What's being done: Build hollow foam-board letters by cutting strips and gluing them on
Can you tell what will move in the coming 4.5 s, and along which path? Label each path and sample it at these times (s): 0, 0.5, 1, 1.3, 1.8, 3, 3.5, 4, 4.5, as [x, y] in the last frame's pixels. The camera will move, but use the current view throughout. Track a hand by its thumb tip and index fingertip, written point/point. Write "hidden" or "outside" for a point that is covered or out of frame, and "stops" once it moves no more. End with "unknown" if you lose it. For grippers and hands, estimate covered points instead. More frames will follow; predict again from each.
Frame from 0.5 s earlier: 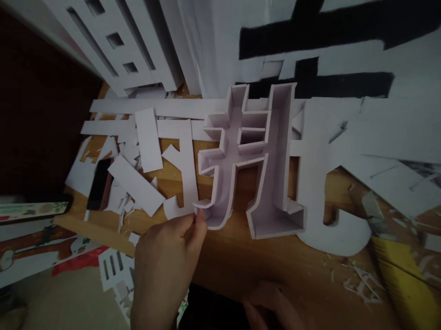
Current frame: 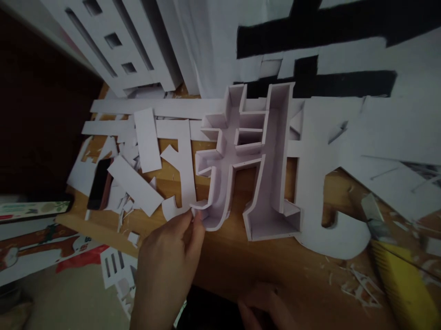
small white foam-board strip: [194, 212] [193, 208] [186, 205] [191, 208] [188, 210] [191, 211] [193, 213] [185, 209] [190, 209]
left hand: [199, 216]/[197, 235] [192, 215]/[202, 205] [175, 208]/[193, 195] [190, 213]/[198, 192] [188, 215]/[192, 207] [191, 212]/[194, 211] [192, 213]/[196, 205] [174, 207]/[195, 202] [183, 210]/[193, 203]

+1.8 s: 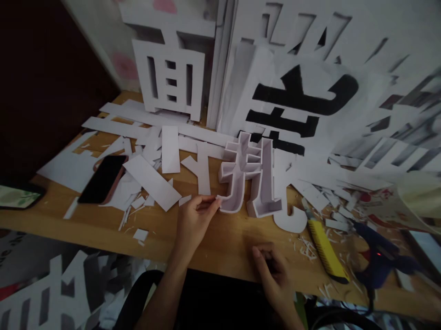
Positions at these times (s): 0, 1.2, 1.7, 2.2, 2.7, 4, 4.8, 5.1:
left hand: [221, 199]/[217, 198] [224, 197]/[219, 201] [225, 198]/[218, 198] [213, 193]/[217, 196] [217, 197]/[217, 196] [222, 201]/[214, 216] [225, 201]/[218, 214] [226, 202]/[216, 213]

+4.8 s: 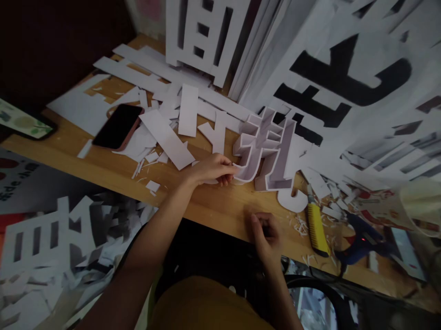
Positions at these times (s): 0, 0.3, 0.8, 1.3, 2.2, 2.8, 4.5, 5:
blue hot glue gun: [365, 237] [365, 237] [365, 237] [365, 237] [365, 237] [365, 237] [365, 237] [386, 252]
right hand: [253, 216]/[250, 222] [253, 216]/[250, 221] [256, 217]/[253, 224] [255, 209]/[255, 207] [241, 181]/[250, 158] [244, 181]/[251, 158] [374, 267]/[412, 287] [374, 244]/[366, 242]

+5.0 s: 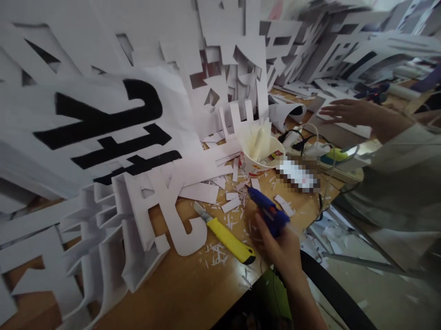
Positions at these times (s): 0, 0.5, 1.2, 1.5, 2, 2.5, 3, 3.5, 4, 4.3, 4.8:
blue hot glue gun: [269, 210] [303, 253] outside outside outside outside outside outside outside outside outside
right hand: [257, 216]/[258, 210] [303, 257]/[277, 253] unknown

